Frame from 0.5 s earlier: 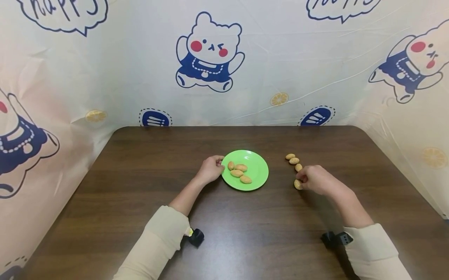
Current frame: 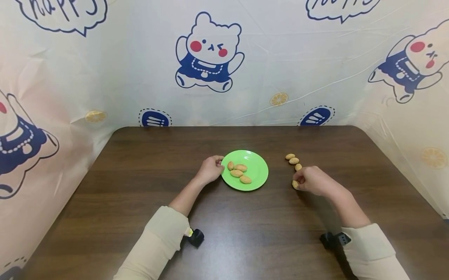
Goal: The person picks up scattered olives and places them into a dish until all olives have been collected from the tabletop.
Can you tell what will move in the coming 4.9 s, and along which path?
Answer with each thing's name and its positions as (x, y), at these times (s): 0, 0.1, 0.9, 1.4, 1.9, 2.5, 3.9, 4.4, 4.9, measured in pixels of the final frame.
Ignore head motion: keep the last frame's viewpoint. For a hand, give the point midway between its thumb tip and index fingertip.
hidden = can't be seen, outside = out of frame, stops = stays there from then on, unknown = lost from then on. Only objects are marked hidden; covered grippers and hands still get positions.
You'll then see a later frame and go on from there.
tan olive: (295, 184) (295, 184) (289, 180) (282, 177) (272, 174) (262, 174) (251, 175) stops
right hand: (290, 185) (289, 185) (284, 181) (277, 178) (267, 175) (256, 174) (244, 176) (244, 176) (251, 174)

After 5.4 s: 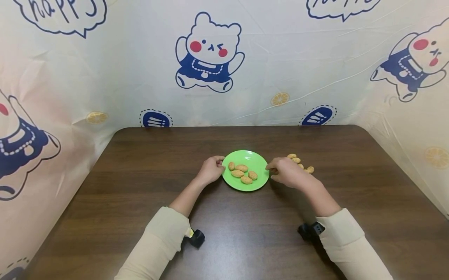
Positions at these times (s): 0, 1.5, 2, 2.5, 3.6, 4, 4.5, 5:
small tan olive: (310, 170) (310, 169) (309, 169) (309, 170) (298, 165) (288, 165) (275, 169) (266, 171)
right hand: (264, 174) (303, 168) (302, 169) (303, 171) (292, 166) (282, 166) (269, 169) (259, 171)

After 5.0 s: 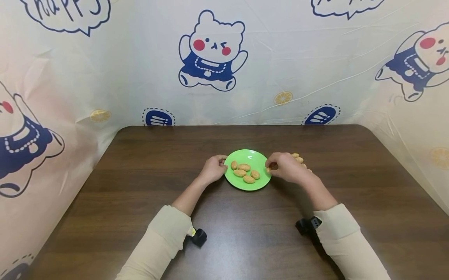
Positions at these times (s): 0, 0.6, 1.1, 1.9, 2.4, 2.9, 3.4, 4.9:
right hand: (261, 171) (255, 173) (254, 174) (259, 172) (269, 167) (279, 157) (288, 152) (290, 160)

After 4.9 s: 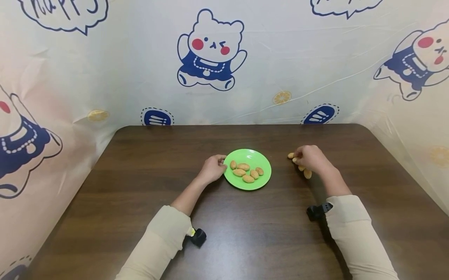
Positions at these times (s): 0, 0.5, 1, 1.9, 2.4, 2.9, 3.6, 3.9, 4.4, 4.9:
tan olive: (295, 160) (294, 159) (288, 159) (268, 158) (258, 162) (254, 165) stops
right hand: (289, 160) (288, 159) (281, 159) (260, 158) (249, 162) (244, 165) (245, 165) (251, 161) (260, 155) (275, 148)

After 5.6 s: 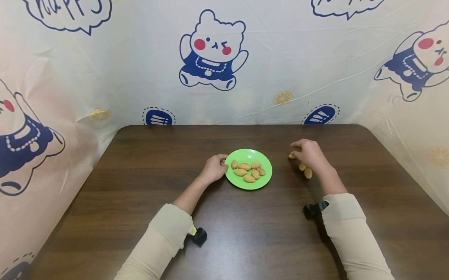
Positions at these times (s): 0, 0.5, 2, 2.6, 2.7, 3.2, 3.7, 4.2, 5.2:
tan olive: (292, 156) (292, 156) (287, 154) (276, 154) (273, 154) (264, 156) (255, 157) stops
right hand: (286, 149) (287, 154) (281, 154) (269, 155) (267, 155) (255, 156) (248, 157) (246, 159) (255, 156)

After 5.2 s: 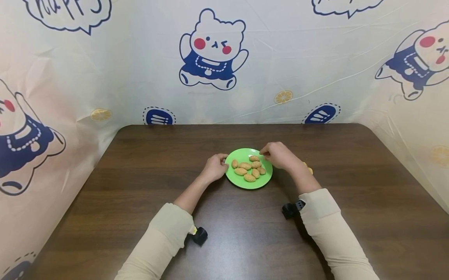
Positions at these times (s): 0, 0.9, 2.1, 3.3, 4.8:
tan olive: (311, 171) (311, 171) (309, 173) (307, 169) (273, 159)
right hand: (255, 156) (284, 161) (300, 173) (300, 171) (266, 160)

